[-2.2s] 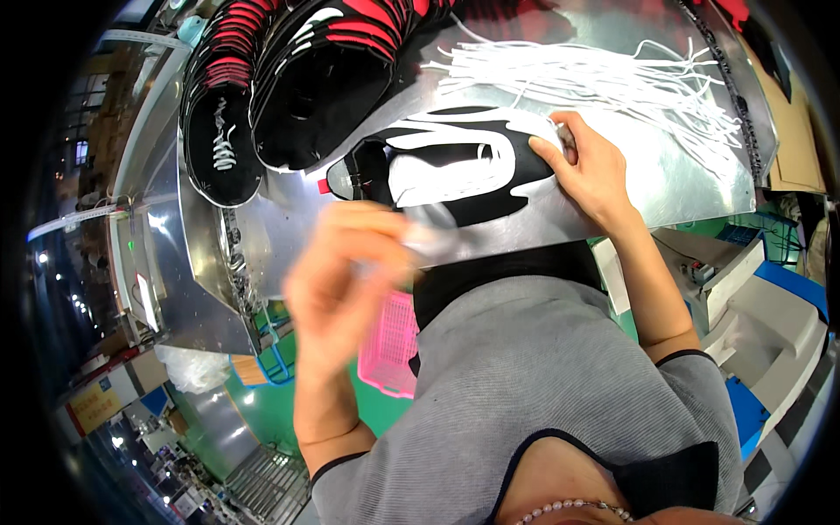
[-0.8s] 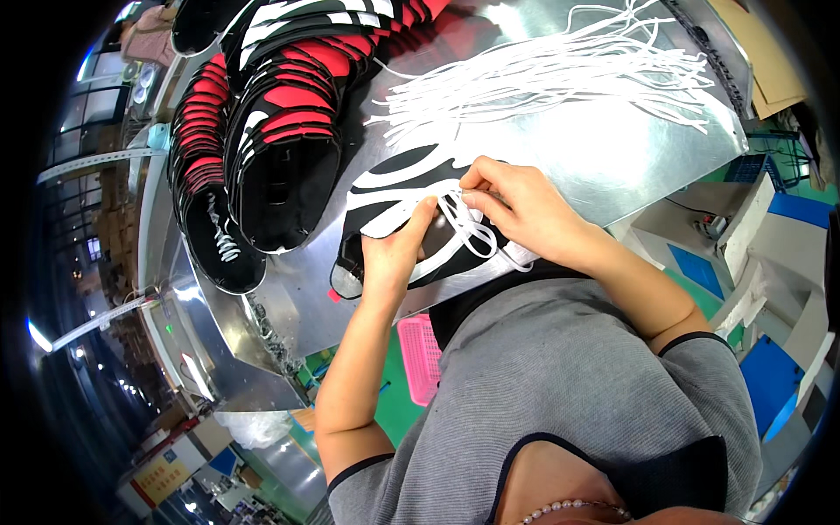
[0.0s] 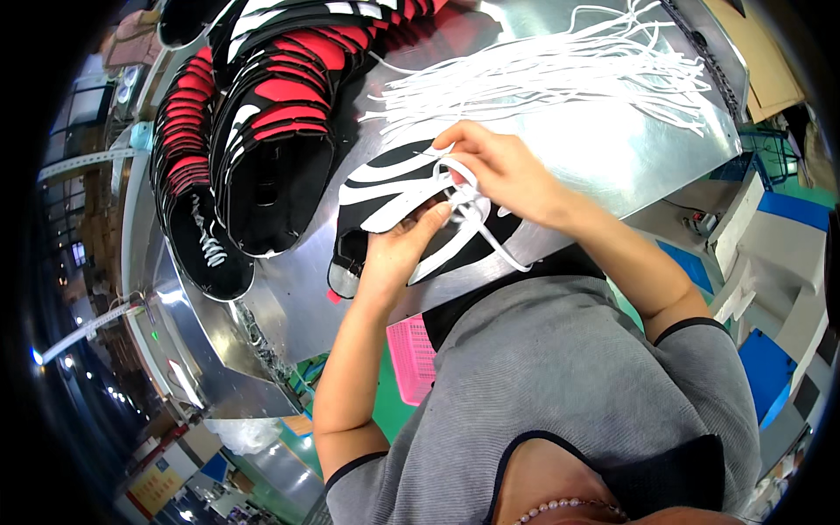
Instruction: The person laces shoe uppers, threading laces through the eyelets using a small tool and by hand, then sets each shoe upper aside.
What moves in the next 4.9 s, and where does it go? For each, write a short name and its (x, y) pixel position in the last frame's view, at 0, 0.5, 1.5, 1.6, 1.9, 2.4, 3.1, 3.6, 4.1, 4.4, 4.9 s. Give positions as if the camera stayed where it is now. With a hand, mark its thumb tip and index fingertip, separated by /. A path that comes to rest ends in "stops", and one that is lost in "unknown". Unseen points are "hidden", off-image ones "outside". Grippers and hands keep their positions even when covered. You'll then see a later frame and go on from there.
black and white shoe upper: (420, 214) (429, 224) (416, 201) (415, 198) (413, 196) (406, 206) (428, 232) (428, 230) (440, 237) (429, 247) (425, 248)
white shoelace: (470, 207) (350, 226) (442, 182) (442, 180) (440, 191) (426, 194) (462, 252) (473, 256) (464, 200) (463, 241) (463, 249)
small lacing awl: hidden hidden (463, 219) (463, 217) (462, 206) (444, 206) (433, 225) (460, 223) (494, 24) (455, 187) hidden
left hand: (438, 204)/(438, 194) (154, 386)/(158, 385) (436, 218)/(417, 212) (436, 219)/(417, 212) (444, 226)/(429, 218) (436, 233)/(430, 217) (449, 274)/(451, 264) (455, 268)/(453, 266) (465, 277)/(452, 271) (441, 246)/(399, 220) (439, 238)/(406, 226)
right hand: (453, 160)/(443, 146) (440, 151)/(440, 130) (478, 223)/(474, 207) (475, 220)/(472, 206) (463, 211)/(465, 197) (443, 207)/(449, 193) (458, 236)/(447, 229) (452, 235)/(441, 223) (447, 61)/(440, 47) (430, 217)/(426, 207) (454, 227)/(457, 214)

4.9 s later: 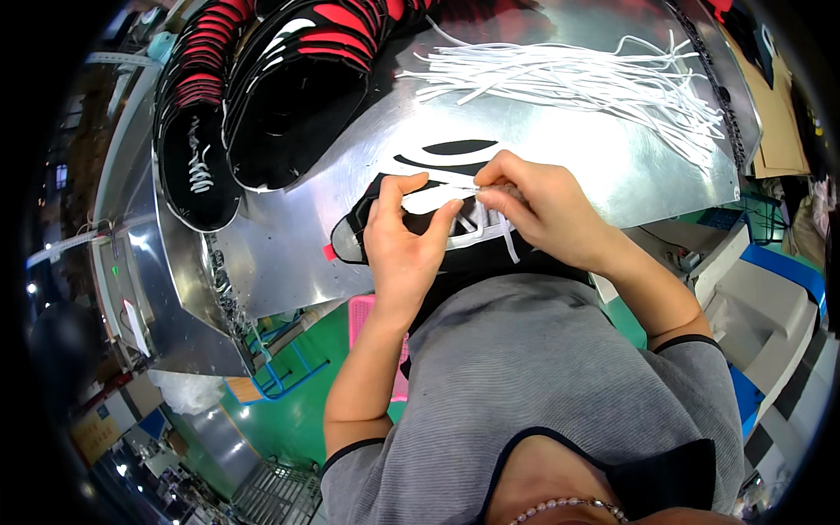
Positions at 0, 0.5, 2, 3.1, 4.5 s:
black and white shoe upper: (444, 210) (444, 196) (460, 159) (456, 167) (445, 194)
white shoelace: (486, 218) (459, 223) (502, 176) (501, 149) (477, 217)
left hand: (457, 205)/(426, 185) (442, 208)/(431, 178) (492, 207)/(490, 189) (481, 193)/(464, 180) (461, 228)/(464, 225)
right hand: (484, 193)/(487, 182) (456, 198)/(441, 150) (509, 200)/(502, 203) (520, 160)/(532, 146) (490, 211)/(481, 196)

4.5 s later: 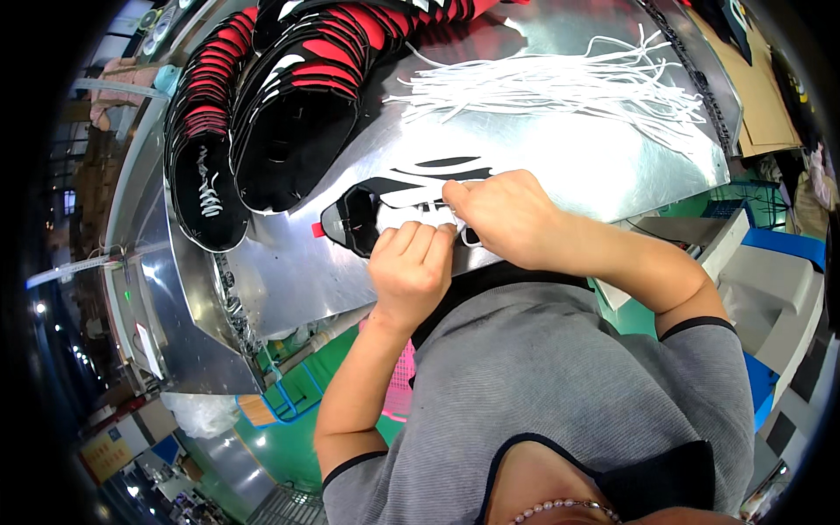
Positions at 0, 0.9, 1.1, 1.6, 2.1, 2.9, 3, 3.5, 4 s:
white shoelace: (459, 226) (460, 213) (456, 213) (462, 212) (458, 211) (449, 211) (453, 210) (447, 197) (439, 186)
small lacing awl: hidden (481, 172) (455, 168) hidden hidden (468, 197) (475, 203) (504, 229) (469, 196)
left hand: (445, 237)/(446, 233) (426, 202)/(398, 176) (440, 197)/(405, 179) (441, 202)/(409, 178) (429, 210)/(404, 174) (434, 201)/(427, 176) (421, 183)/(417, 169) (428, 242)/(410, 210) (446, 232)/(424, 219)
right hand: (470, 218)/(460, 205) (460, 188)/(454, 182) (440, 180)/(438, 177) (466, 187)/(470, 182) (473, 183)/(472, 168) (460, 209)/(448, 197) (462, 259)/(451, 253) (481, 236)/(478, 229) (441, 206)/(447, 203)

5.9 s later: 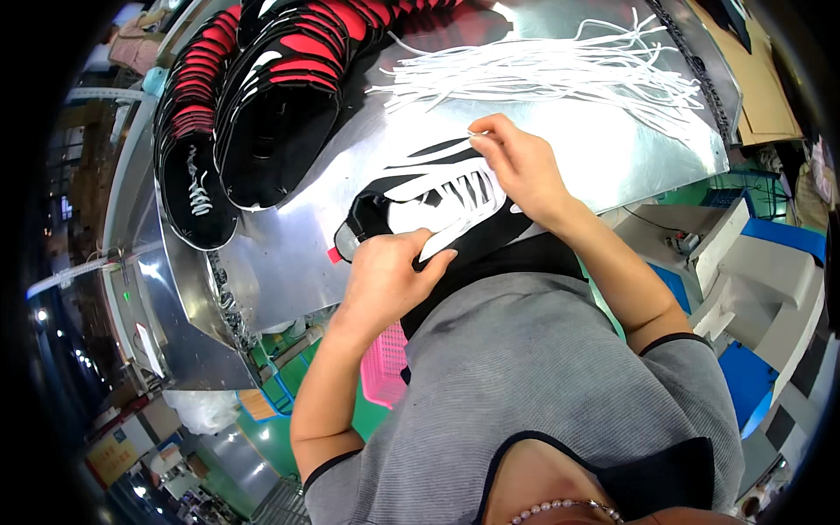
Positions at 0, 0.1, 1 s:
black and white shoe upper: (444, 203) (443, 198) (192, 254)
small lacing awl: (480, 134) (480, 128) (408, 179)
left hand: (449, 247)/(436, 236) (442, 253)/(423, 245) (212, 225)/(207, 221)
right hand: (471, 142)/(473, 135) (472, 138)/(474, 131) (407, 191)/(404, 187)

